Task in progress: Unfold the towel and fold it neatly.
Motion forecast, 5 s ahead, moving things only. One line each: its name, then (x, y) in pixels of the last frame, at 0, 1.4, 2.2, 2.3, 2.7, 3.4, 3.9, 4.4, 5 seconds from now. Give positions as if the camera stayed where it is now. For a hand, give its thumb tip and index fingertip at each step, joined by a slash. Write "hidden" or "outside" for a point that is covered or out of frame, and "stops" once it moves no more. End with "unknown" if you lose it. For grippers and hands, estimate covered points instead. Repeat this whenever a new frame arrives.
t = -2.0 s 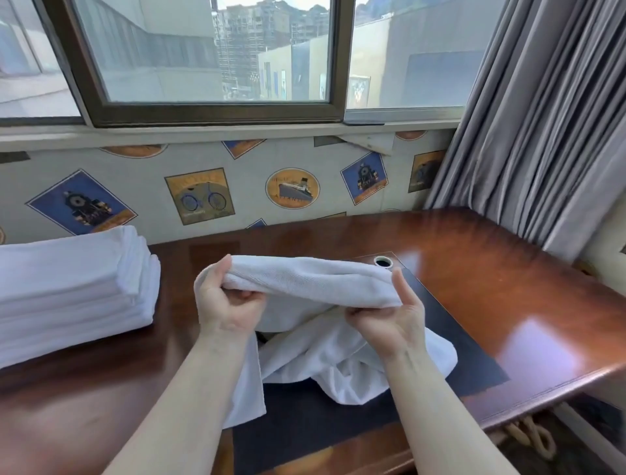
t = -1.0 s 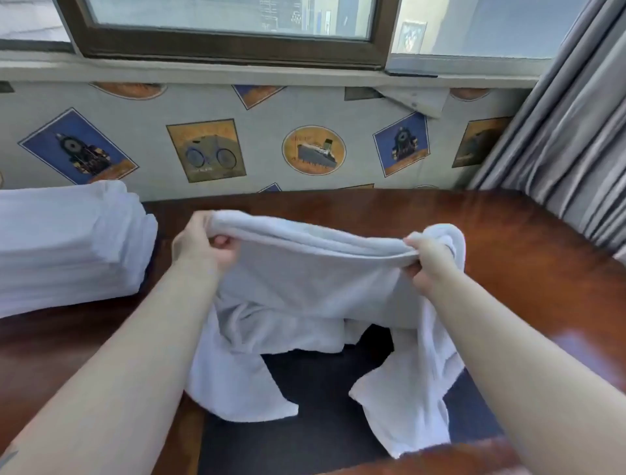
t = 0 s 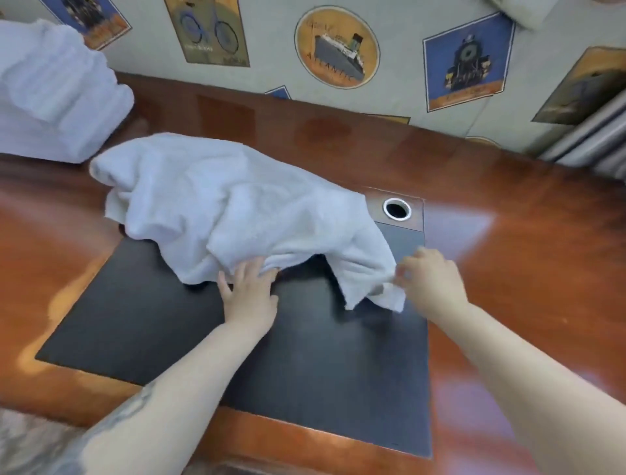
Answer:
white bath towel: (249, 208) (319, 233) (371, 256) (379, 259) (371, 264) (416, 287) (441, 293) (460, 298) (399, 310)
left hand: (274, 288)/(278, 266) (443, 266)/(444, 270) (526, 380)/(493, 336) (553, 391)/(521, 359) (530, 406)/(517, 409) outside/(625, 406) outside outside (609, 422)/(580, 387)
right hand: (399, 271)/(400, 270) outside outside outside (540, 366)/(540, 372) (613, 369)/(598, 355) outside outside outside

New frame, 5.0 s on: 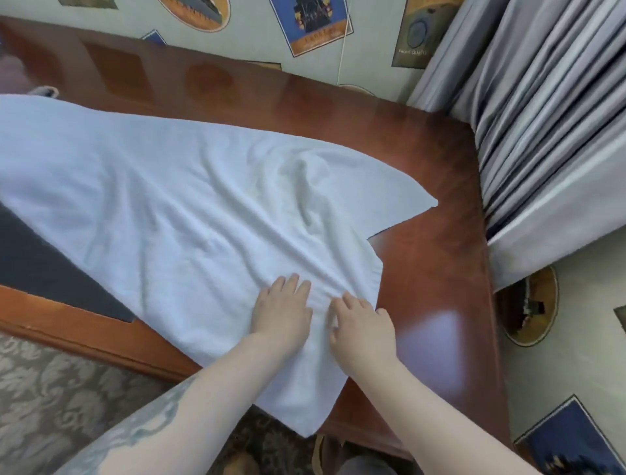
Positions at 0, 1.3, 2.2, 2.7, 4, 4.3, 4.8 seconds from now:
white bath towel: (201, 225) (230, 225) (251, 205) (251, 205) (215, 166) (204, 182) (192, 163)
left hand: (310, 301)/(304, 277) (313, 264)/(302, 233) outside outside outside outside/(14, 115) outside
right hand: (339, 320)/(338, 312) (349, 237)/(353, 210) outside outside outside outside outside

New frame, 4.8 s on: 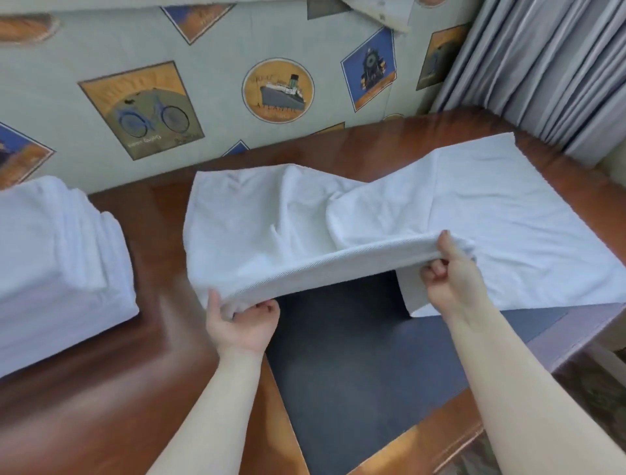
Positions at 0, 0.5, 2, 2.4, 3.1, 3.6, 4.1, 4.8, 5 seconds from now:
white bath towel: (386, 220) (416, 225) (377, 270) (360, 284) (364, 279) (365, 284) (353, 286) (337, 272) (337, 272)
left hand: (219, 282)/(234, 277) (275, 352)/(278, 348) (137, 469)/(152, 450) outside outside outside outside (454, 426)/(455, 429) (446, 356)/(458, 351)
right hand: (447, 234)/(452, 244) (362, 334)/(379, 313) outside outside outside outside outside (506, 438)/(491, 416) (509, 366)/(494, 349)

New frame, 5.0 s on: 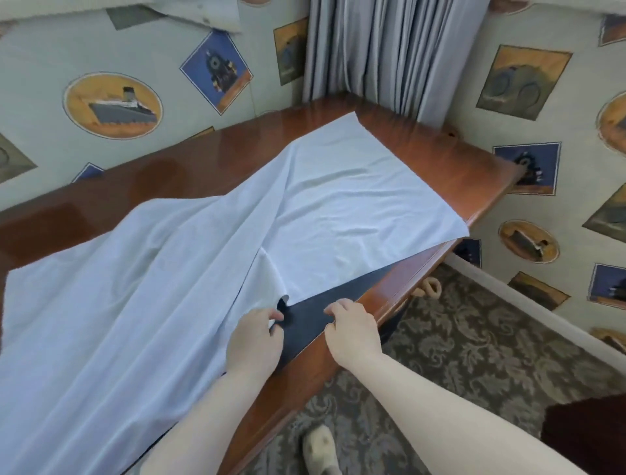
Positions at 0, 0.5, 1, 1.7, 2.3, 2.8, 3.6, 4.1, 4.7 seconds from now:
white bath towel: (210, 269) (244, 263) (277, 282) (270, 269) (270, 269) (288, 281) (264, 300) (225, 291) (225, 291)
left hand: (270, 325)/(283, 317) (325, 257)/(297, 243) (414, 237)/(383, 231) (275, 341)/(238, 333) (115, 324)/(94, 304) (110, 262)/(92, 256) (37, 266)/(32, 248) (245, 262)/(237, 242) (327, 211)/(311, 199)
right hand: (331, 318)/(325, 306) (374, 234)/(374, 216) (430, 209)/(419, 191) (289, 308)/(267, 291) (145, 309)/(139, 285) (110, 309)/(112, 283) (87, 311)/(93, 282) (265, 264)/(264, 239) (376, 207)/(367, 194)

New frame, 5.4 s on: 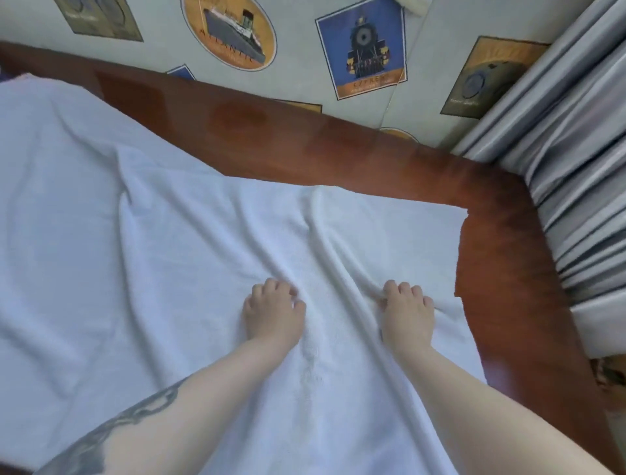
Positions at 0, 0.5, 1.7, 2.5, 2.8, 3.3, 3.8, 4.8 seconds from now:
white bath towel: (196, 304) (181, 309) (212, 309) (283, 301) (210, 280) stops
left hand: (293, 295)/(294, 286) (339, 250)/(348, 226) (378, 205)/(376, 200) (408, 149)/(413, 143) (406, 196)/(415, 175) (394, 255)/(392, 226) (371, 397)/(360, 355) outside
right hand: (394, 306)/(389, 295) (383, 224)/(379, 211) (382, 214)/(393, 224) (478, 163)/(475, 165) (434, 209)/(444, 189) (440, 238)/(455, 223) (424, 352)/(443, 321) outside

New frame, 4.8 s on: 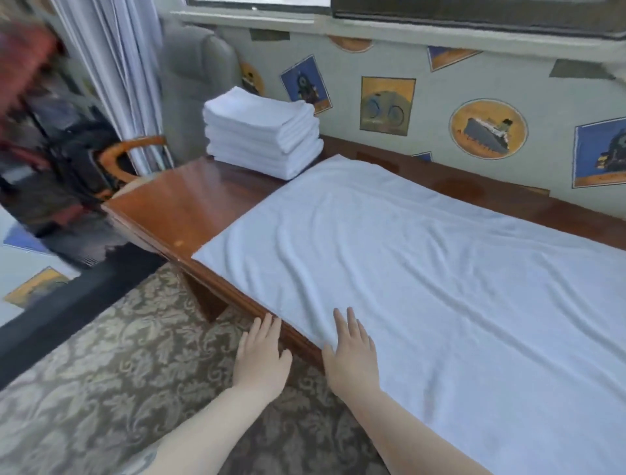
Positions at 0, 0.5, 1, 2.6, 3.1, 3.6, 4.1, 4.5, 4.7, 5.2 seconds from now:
white bath towel: (455, 294) (455, 294) (353, 242) (310, 200) (328, 205) (456, 290) (619, 395) outside outside outside
left hand: (287, 340)/(277, 307) (257, 237)/(260, 214) (260, 199)/(267, 195) unknown
right hand: (326, 336)/(338, 303) (261, 246)/(275, 228) (241, 225)/(262, 210) (216, 221)/(226, 214) (273, 209)/(283, 198) (469, 314)/(473, 296) outside outside outside outside

